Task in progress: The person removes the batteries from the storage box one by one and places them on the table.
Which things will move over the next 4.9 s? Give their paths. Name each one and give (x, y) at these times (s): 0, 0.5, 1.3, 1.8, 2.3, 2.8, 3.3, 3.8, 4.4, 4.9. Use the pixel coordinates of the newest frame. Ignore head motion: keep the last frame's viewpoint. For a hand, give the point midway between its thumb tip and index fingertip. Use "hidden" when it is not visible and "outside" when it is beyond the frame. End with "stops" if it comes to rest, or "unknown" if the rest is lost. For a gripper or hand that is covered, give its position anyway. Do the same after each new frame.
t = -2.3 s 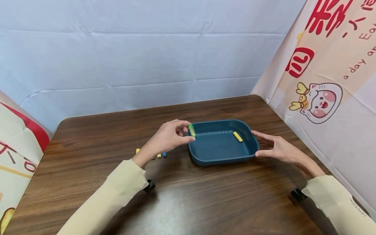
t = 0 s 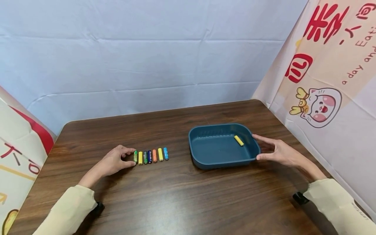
left hand: (140, 157) (140, 157) (153, 138) (199, 133) (234, 136) (244, 137) (244, 138) (246, 141) (246, 143) (248, 137)

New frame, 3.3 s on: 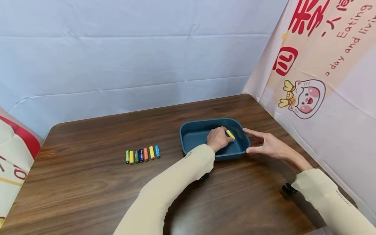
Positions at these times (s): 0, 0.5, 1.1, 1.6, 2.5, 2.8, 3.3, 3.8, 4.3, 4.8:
yellow battery: (230, 134) (232, 135) (232, 134) (233, 132) (207, 132) (181, 134) (136, 143) (120, 153) (120, 157) (121, 158)
left hand: (234, 133) (236, 136) (236, 138) (238, 132) (212, 133) (187, 136) (142, 145) (126, 155) (126, 158) (128, 158)

